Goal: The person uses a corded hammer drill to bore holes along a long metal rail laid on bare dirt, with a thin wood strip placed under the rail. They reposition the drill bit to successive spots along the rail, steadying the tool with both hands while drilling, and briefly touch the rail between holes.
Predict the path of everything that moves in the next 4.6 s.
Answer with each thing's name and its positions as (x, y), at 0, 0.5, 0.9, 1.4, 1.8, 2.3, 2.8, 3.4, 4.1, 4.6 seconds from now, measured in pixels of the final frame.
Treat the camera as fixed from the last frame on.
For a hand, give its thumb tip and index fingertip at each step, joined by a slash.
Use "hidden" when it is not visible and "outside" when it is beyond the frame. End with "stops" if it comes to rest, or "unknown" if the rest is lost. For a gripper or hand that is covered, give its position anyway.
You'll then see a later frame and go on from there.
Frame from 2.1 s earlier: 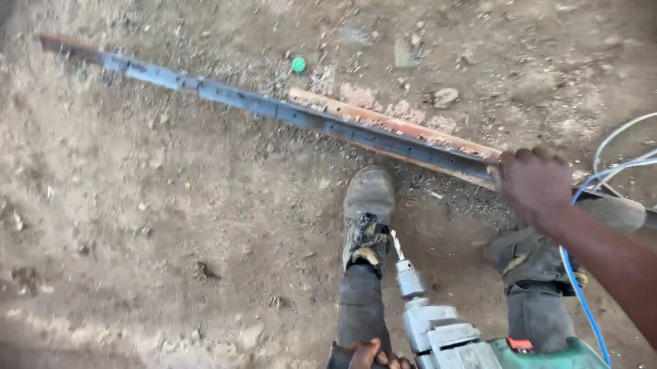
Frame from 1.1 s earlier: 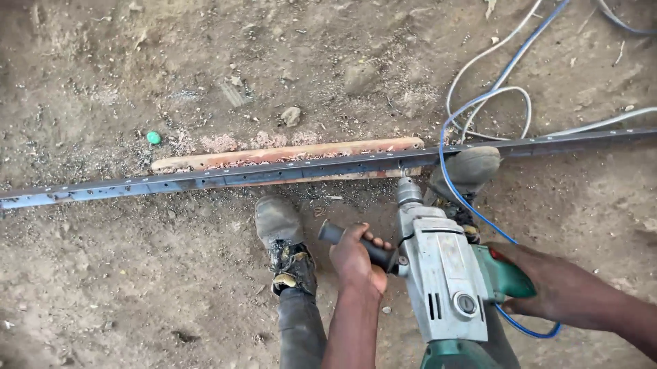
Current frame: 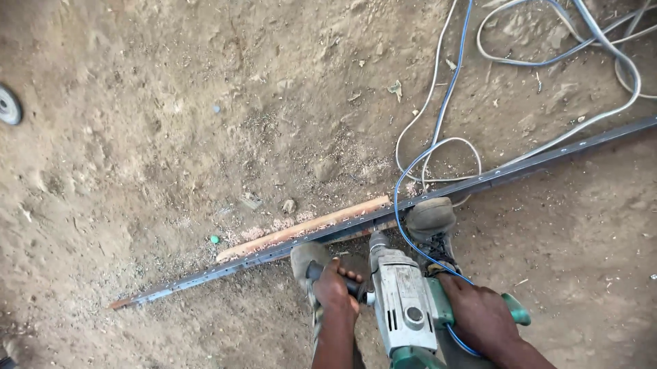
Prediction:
grey and green corded hammer drill: (404, 302) (398, 300) (393, 297) (397, 290) (397, 287) (388, 279) (400, 278) (369, 307) (372, 315) (373, 316)
left hand: (338, 262)/(340, 264) (335, 267)/(333, 268) (333, 271)/(329, 272) (325, 273)/(333, 263) (335, 275)/(332, 267) (326, 265)/(333, 268) (343, 262)/(346, 265) (301, 282)/(302, 293) (304, 288)/(305, 299) (306, 291)/(308, 301)
right hand: (454, 308)/(441, 281) (451, 298)/(444, 280) (448, 293)/(438, 275) (447, 283)/(443, 270) (449, 279)/(443, 266) (440, 260)/(436, 258) (448, 271)/(436, 256) (422, 308)/(409, 285) (427, 312)/(406, 281) (425, 306)/(406, 280)

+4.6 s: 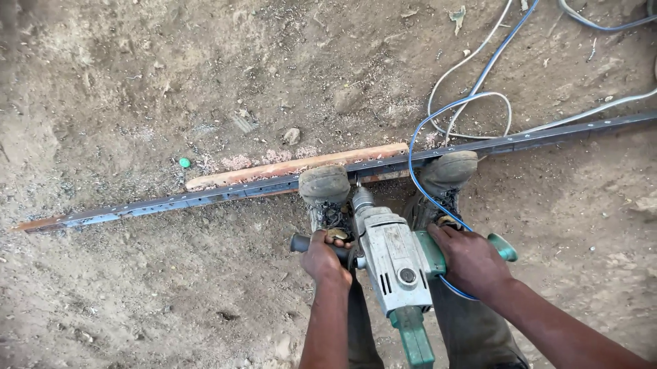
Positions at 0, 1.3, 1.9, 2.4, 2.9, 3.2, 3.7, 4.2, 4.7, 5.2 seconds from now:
grey and green corded hammer drill: (396, 262) (383, 253) (388, 253) (384, 251) (384, 246) (372, 234) (378, 240) (420, 306) (423, 295) (340, 268)
left hand: (323, 231)/(327, 242) (315, 220)/(314, 223) (318, 223)/(317, 221) (316, 223)/(314, 224) (310, 220)/(320, 215) (315, 225)/(324, 226) (316, 220)/(321, 226) (342, 274)/(341, 278) (348, 253)/(355, 266) (272, 231)/(274, 241)
right hand: (446, 256)/(429, 230) (437, 251)/(425, 228) (446, 250)/(433, 230) (437, 243)/(430, 228) (439, 241)/(431, 227) (438, 220)/(433, 221) (441, 239)/(428, 221) (483, 304)/(461, 275) (486, 305)/(464, 273) (394, 285)/(377, 245)

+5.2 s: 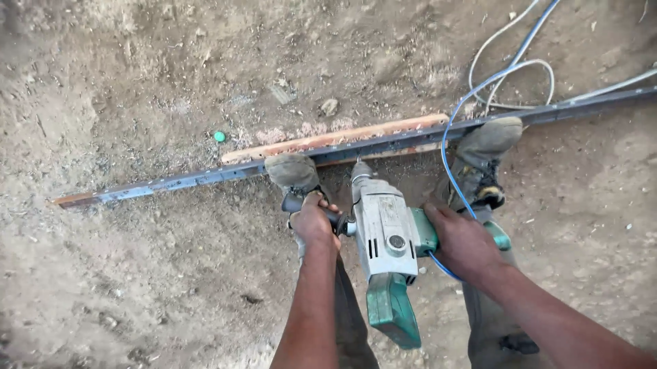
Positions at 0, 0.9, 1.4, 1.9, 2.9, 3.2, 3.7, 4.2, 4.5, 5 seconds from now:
grey and green corded hammer drill: (387, 232) (399, 232) (392, 221) (393, 221) (389, 216) (390, 212) (390, 214) (395, 255) (369, 247) (356, 231)
left hand: (319, 196)/(322, 205) (328, 205)/(335, 212) (320, 183)/(323, 188) (327, 194)/(324, 196) (319, 188)/(323, 188) (311, 190)/(320, 189) (322, 200)/(310, 195) (320, 221)/(317, 223) (300, 221)/(295, 226) (287, 206)/(291, 212)
right hand: (441, 249)/(422, 210) (454, 220)/(434, 195) (448, 217)/(436, 197) (448, 218)/(439, 202) (447, 218)/(438, 210) (448, 210)/(441, 206) (446, 202)/(437, 186) (458, 259)/(434, 225) (435, 248)/(407, 216) (411, 235)/(391, 205)

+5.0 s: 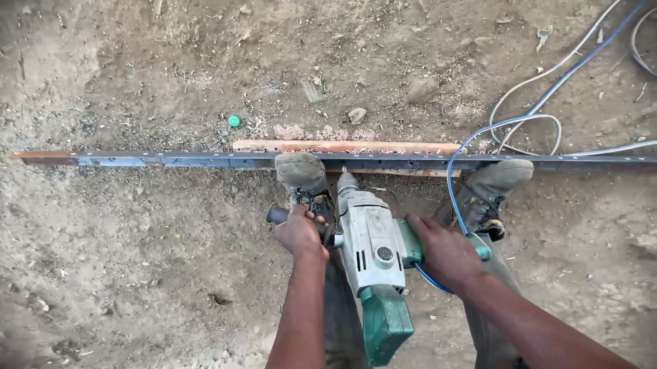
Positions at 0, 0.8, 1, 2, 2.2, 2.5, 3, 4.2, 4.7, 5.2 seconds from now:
grey and green corded hammer drill: (373, 244) (353, 243) (348, 232) (367, 243) (368, 240) (365, 236) (370, 240) (369, 237) stops
left hand: (305, 207)/(309, 214) (289, 197)/(284, 196) (282, 197)/(279, 196) (300, 207)/(296, 211) (294, 212)/(288, 206) (292, 201)/(293, 199) (291, 211)/(293, 212) (296, 218)/(299, 218) (292, 213)/(296, 210) (298, 215)/(301, 214)
right hand: (427, 256)/(410, 223) (398, 260)/(391, 224) (390, 259)/(390, 221) (423, 244)/(407, 216) (418, 240)/(408, 218) (413, 239)/(405, 215) (420, 236)/(410, 215) (421, 232)/(408, 204) (420, 231)/(413, 208) (418, 231)/(416, 217)

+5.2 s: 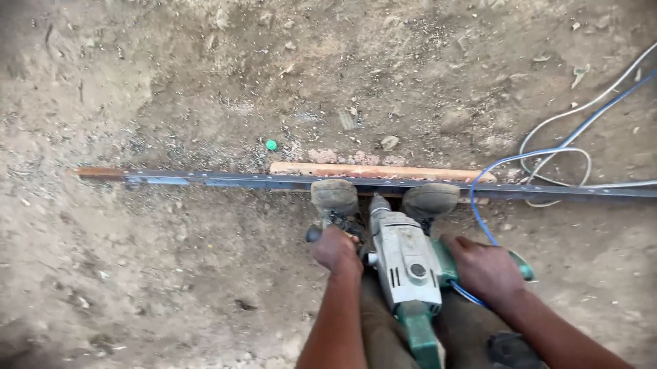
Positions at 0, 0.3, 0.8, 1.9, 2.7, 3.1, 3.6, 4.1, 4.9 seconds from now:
grey and green corded hammer drill: (407, 260) (407, 268) (410, 249) (423, 303) (356, 269) (360, 273) (363, 270) (361, 261) (363, 256)
left hand: (338, 240)/(341, 240) (340, 238)/(345, 239) (352, 233)/(348, 237) (348, 255)/(352, 264) (298, 218)/(303, 227) (302, 222)/(306, 230) (301, 221)/(302, 224) (298, 208)/(298, 212) (305, 214)/(308, 216)
right hand: (456, 263)/(454, 249) (455, 266)/(452, 252) (455, 255)/(448, 241) (476, 326)/(465, 292) (409, 296)/(397, 256) (411, 294)/(398, 255) (414, 291)/(399, 251) (409, 278)/(401, 247) (421, 255)/(412, 235)

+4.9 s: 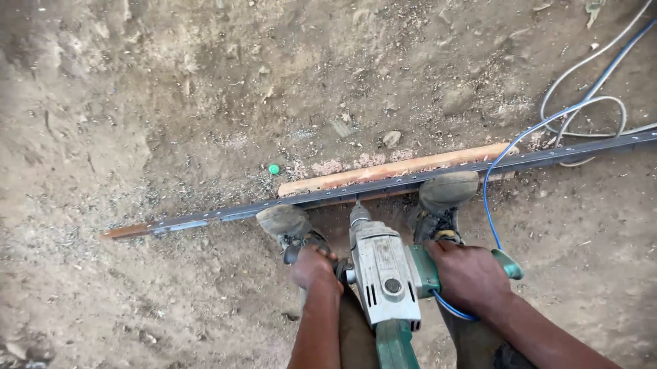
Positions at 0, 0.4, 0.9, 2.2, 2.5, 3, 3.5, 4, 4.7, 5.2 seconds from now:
grey and green corded hammer drill: (384, 274) (383, 278) (390, 269) (376, 256) (398, 258) (393, 293) (353, 297) (341, 286) (343, 278) (341, 287)
left hand: (317, 241)/(320, 242) (320, 248)/(323, 244) (320, 257)/(325, 250) (322, 244)/(328, 244) (311, 245)/(325, 233) (322, 255)/(319, 256) (278, 265)/(284, 273) (271, 254)/(276, 263) (273, 257)/(275, 260) (277, 262)/(274, 265)
right hand: (445, 262)/(431, 242) (443, 266)/(433, 249) (442, 265)/(435, 251) (443, 248)/(438, 240) (442, 250)/(439, 246) (455, 307)/(436, 272) (415, 299)/(397, 269) (400, 295)/(381, 262) (399, 275)/(390, 255) (399, 278)/(388, 258)

